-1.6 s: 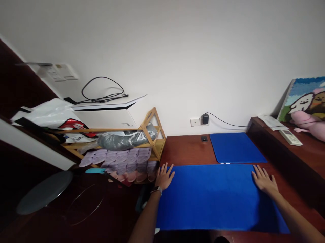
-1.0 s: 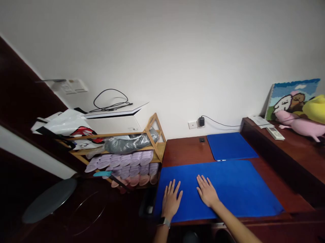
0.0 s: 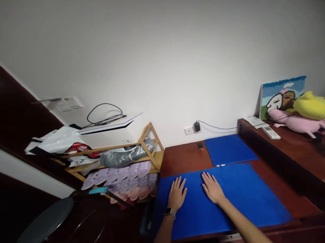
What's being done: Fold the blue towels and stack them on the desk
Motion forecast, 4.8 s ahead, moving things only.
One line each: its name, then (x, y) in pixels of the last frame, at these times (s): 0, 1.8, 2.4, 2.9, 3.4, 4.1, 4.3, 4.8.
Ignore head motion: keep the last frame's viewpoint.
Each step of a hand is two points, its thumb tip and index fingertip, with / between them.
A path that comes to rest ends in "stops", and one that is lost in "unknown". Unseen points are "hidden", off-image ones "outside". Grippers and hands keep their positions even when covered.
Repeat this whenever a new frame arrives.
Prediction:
blue towel: (214, 198) (214, 198) (212, 198) (201, 201) (186, 205) (185, 210) (180, 212) (182, 204)
left hand: (183, 188)/(184, 179) (285, 220)/(291, 213) (275, 210)/(277, 202) (228, 207)/(228, 208) (151, 239)/(155, 241) (151, 240)/outside (141, 231)/(143, 232) (123, 212)/(124, 206)
right hand: (203, 184)/(202, 174) (253, 168)/(248, 163) unknown

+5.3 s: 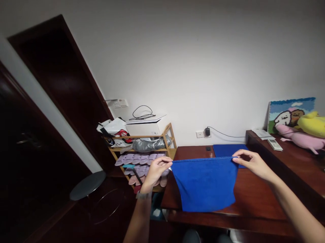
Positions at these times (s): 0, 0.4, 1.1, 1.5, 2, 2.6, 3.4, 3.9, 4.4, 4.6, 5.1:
blue towel: (206, 184) (210, 177) (200, 184) (200, 185) (202, 183) (199, 184) stops
left hand: (173, 162)/(171, 162) (175, 170)/(171, 172) (187, 165)/(188, 164) (192, 177)/(191, 171) (196, 183)/(196, 175) (204, 179)/(204, 172) (189, 174)/(188, 168) (215, 175)/(215, 168) (187, 174)/(186, 167) (188, 175)/(186, 168) (189, 174)/(189, 167)
right hand: (233, 159)/(233, 159) (245, 165)/(246, 167) (208, 163)/(208, 161) (201, 177)/(203, 170) (213, 177)/(217, 172) (214, 176)/(216, 170) (214, 176)/(216, 169) (215, 176)/(215, 169) (214, 175)/(216, 169) (214, 176)/(217, 169) (214, 179)/(217, 173)

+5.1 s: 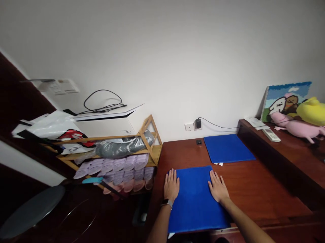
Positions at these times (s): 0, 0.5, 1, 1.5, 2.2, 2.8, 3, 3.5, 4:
blue towel: (195, 197) (195, 197) (195, 197) (195, 197) (195, 197) (195, 197) (195, 197) (195, 197) (198, 211)
left hand: (179, 178)/(178, 169) (189, 189)/(186, 178) (175, 192)/(171, 182) (197, 192)/(196, 180) (175, 197)/(173, 186) (206, 207)/(203, 192) (184, 212)/(180, 197) (168, 230)/(173, 213) (163, 242)/(168, 237)
right hand: (209, 181)/(210, 171) (209, 181)/(210, 172) (210, 191)/(212, 179) (212, 195)/(214, 183) (210, 192)/(213, 181) (212, 204)/(213, 190) (212, 203)/(213, 189) (220, 226)/(213, 210) (245, 233)/(235, 226)

